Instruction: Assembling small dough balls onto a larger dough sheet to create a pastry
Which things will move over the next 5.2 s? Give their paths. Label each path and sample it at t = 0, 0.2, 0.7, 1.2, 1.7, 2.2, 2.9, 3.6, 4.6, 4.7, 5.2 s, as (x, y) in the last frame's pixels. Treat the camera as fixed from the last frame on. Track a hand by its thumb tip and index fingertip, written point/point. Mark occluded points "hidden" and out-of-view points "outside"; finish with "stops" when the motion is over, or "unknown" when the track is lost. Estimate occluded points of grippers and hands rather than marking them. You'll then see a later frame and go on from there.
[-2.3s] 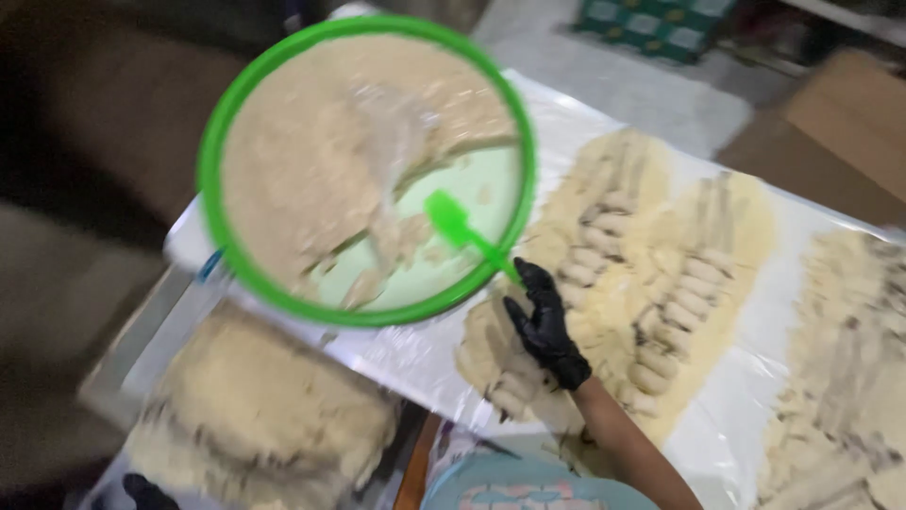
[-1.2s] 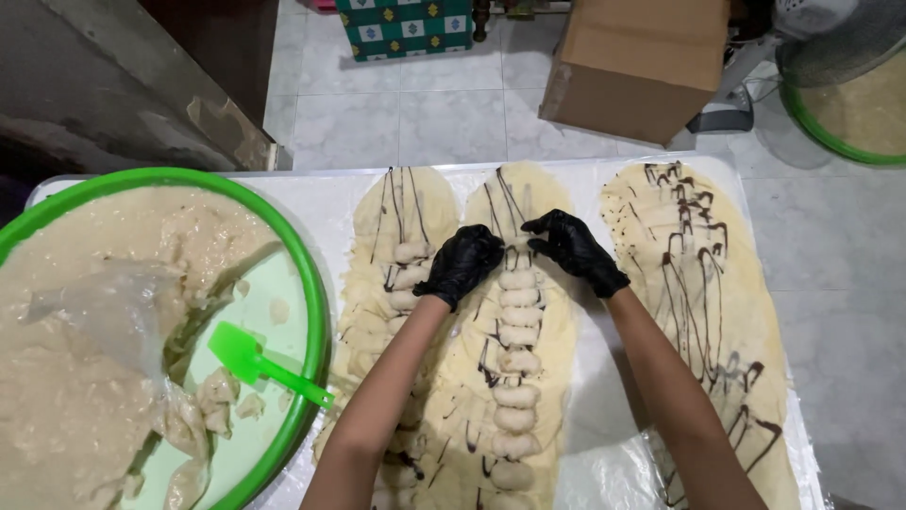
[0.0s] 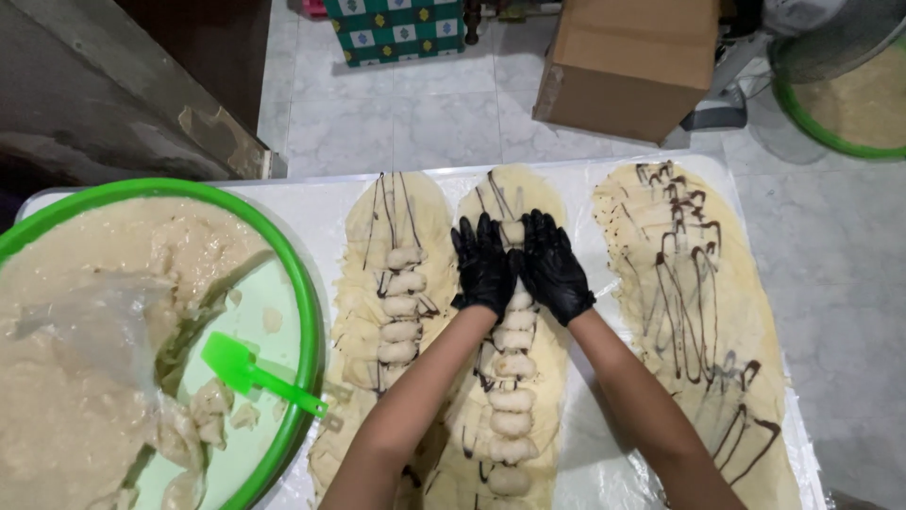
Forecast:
small dough ball wrapped into a chocolate-striped roll: (512, 231) (517, 226) (506, 234) (496, 227) (514, 235) (510, 225) (509, 243) (505, 201) (487, 181) (493, 177) (532, 158)
left hand: (515, 252)/(493, 221) (506, 246)/(489, 217) (486, 242)/(473, 224) (476, 243)/(470, 233) (501, 232)/(506, 219) (532, 237)/(523, 224) (509, 258)/(501, 224) (494, 210)/(487, 204) (483, 180)/(470, 153) (485, 169)/(484, 152) (497, 181)/(509, 152)
right hand: (513, 255)/(524, 216) (536, 236)/(540, 205) (561, 213)/(553, 205) (507, 246)/(494, 229) (541, 238)/(536, 227) (531, 232)/(523, 218) (520, 249)/(506, 225) (510, 205)/(518, 178) (500, 170)/(500, 147) (500, 174)/(497, 156) (540, 161)/(548, 136)

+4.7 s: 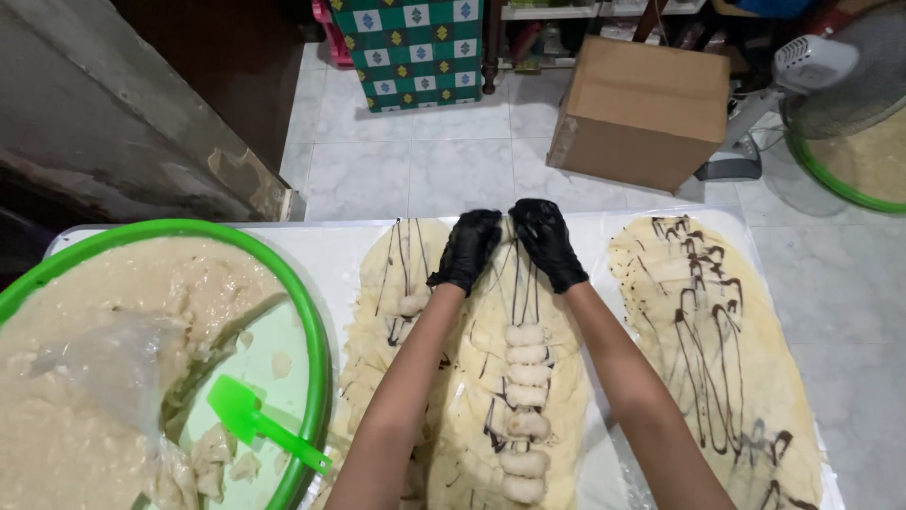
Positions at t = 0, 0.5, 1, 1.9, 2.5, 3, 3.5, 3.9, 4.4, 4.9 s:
small dough ball wrapped into a chocolate-striped roll: (505, 227) (544, 211) (606, 347) (632, 370) stops
small dough ball wrapped into a chocolate-striped roll: (524, 334) (524, 334) (524, 334) (524, 334) (523, 324) (511, 317) (524, 306) (524, 305) (526, 309) (509, 304)
left hand: (497, 219)/(497, 202) (509, 231)/(522, 203) (550, 300)/(554, 281) (505, 341)/(502, 317) (508, 327)/(500, 319) (504, 313)/(500, 313) (510, 322)/(502, 292) (512, 323)/(501, 292) (492, 299)/(490, 295) (488, 295)/(486, 285)
right hand: (512, 223)/(510, 206) (551, 214)/(559, 190) (608, 348)/(619, 317) (564, 304)/(558, 313) (534, 325)/(544, 305) (521, 331)/(511, 311) (531, 324)/(537, 288) (574, 303)/(562, 276) (562, 299)/(556, 278) (526, 317)/(519, 299)

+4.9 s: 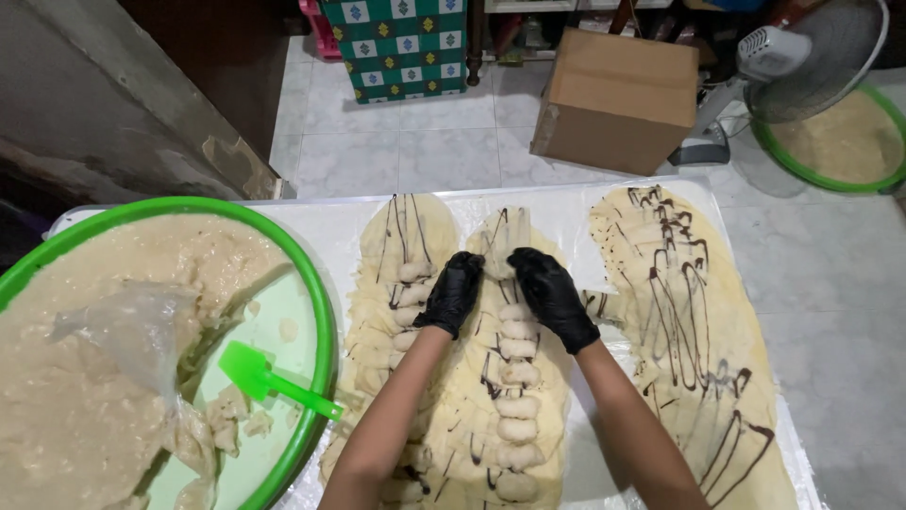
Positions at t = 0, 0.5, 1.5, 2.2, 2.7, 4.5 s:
small dough ball wrapped into a chocolate-striped roll: (500, 264) (529, 268) (514, 241) (513, 228) (510, 217) (513, 203)
left hand: (481, 256)/(478, 249) (523, 271)/(531, 266) (507, 248)/(497, 225) (508, 235)/(500, 212) (506, 221)/(499, 200) (466, 288)/(461, 287)
right hand: (516, 272)/(509, 256) (539, 260)/(536, 249) (514, 244)/(521, 224) (524, 233)/(522, 202) (518, 212)/(519, 188) (548, 297)/(539, 298)

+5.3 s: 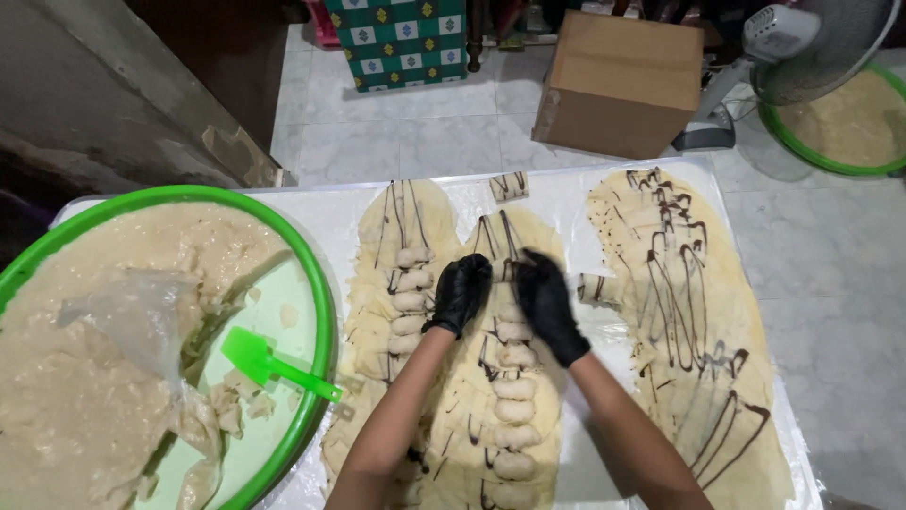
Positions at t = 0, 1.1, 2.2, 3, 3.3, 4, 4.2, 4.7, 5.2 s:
small dough ball wrapped into a chocolate-striped roll: (503, 271) (512, 262) (526, 261) (501, 243) (500, 243) (500, 234) (503, 225) (498, 223) (495, 209)
left hand: (482, 261)/(482, 257) (446, 254)/(468, 242) (519, 264)/(527, 245) (501, 214)/(498, 203) (485, 213)/(490, 203) (497, 248)/(492, 223) (492, 237)/(485, 216) (496, 228)/(493, 208) (497, 215)/(494, 191)
right hand: (509, 271)/(513, 254) (555, 251)/(546, 232) (549, 244)/(542, 244) (491, 277)/(488, 262) (494, 287)/(490, 265) (508, 236)/(509, 216) (508, 224)/(517, 202) (524, 221)/(517, 203) (508, 212)/(509, 197)

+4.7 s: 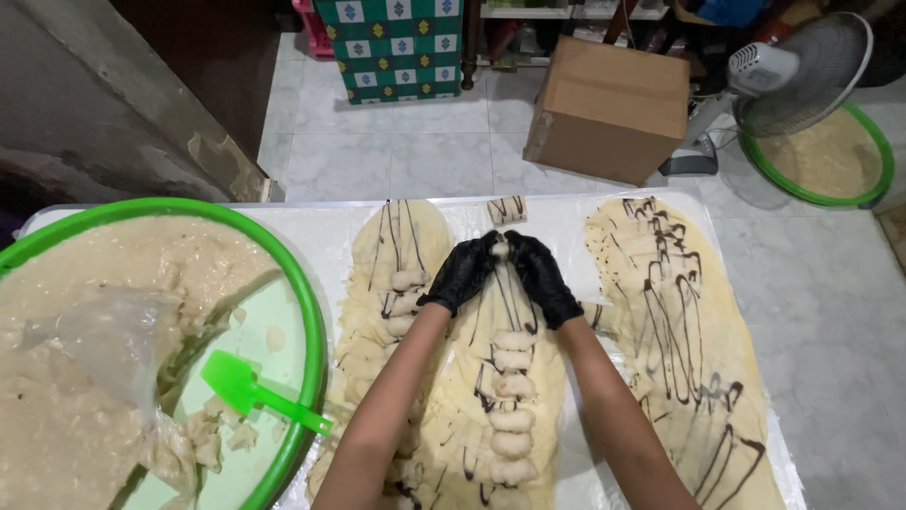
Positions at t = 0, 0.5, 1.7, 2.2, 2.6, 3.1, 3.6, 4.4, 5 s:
small dough ball wrapped into a chocolate-striped roll: (501, 248) (499, 234) (552, 225) stops
small dough ball wrapped into a chocolate-striped roll: (512, 340) (512, 340) (514, 336) (515, 315) (512, 313) (510, 310) (507, 299) (515, 290) (504, 289)
left hand: (497, 252)/(494, 231) (498, 238)/(496, 214) (501, 333)/(501, 312) (514, 322)/(508, 287) (455, 312)/(463, 294) (504, 324)/(481, 287) (477, 295)/(465, 282) (505, 289)/(497, 255) (497, 273)/(487, 245)
right hand: (525, 245)/(518, 227) (508, 236)/(511, 220) (518, 339)/(516, 300) (528, 308)/(529, 290) (495, 331)/(491, 299) (512, 326)/(519, 286) (557, 281)/(547, 281) (526, 291)/(522, 270) (496, 317)/(491, 296)

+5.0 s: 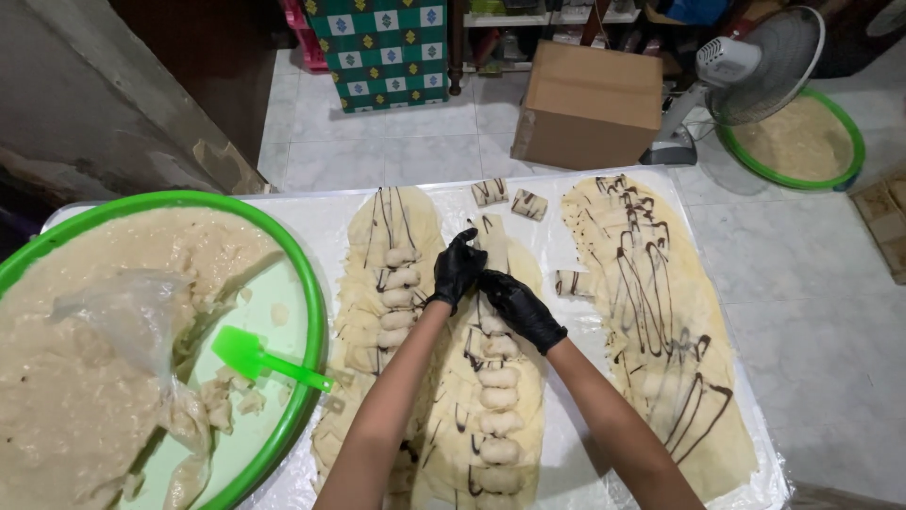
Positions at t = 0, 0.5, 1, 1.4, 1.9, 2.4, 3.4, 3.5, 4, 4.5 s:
small dough ball wrapped into a chocolate-striped roll: (491, 266) (486, 258) (488, 254) (489, 225) (485, 218) (492, 209) stops
small dough ball wrapped into a chocolate-striped roll: (494, 324) (494, 324) (494, 324) (494, 324) (494, 324) (494, 324) (515, 312) (517, 314) (500, 292) (514, 299)
left hand: (485, 256)/(475, 230) (485, 282)/(477, 244) (487, 276)/(487, 246) (482, 240)/(473, 214) (485, 225)/(475, 201) (487, 287)/(476, 250) (509, 322)/(509, 294) (512, 329)/(513, 296) (493, 290)/(485, 268) (505, 315)/(494, 282)
right hand: (486, 295)/(480, 276) (491, 265)/(492, 243) (499, 268)/(496, 246) (495, 231)/(501, 205) (499, 217)/(492, 201) (527, 286)/(525, 269) (516, 320)/(521, 319) (511, 320)/(519, 318) (509, 309)/(501, 293) (510, 319)/(523, 281)

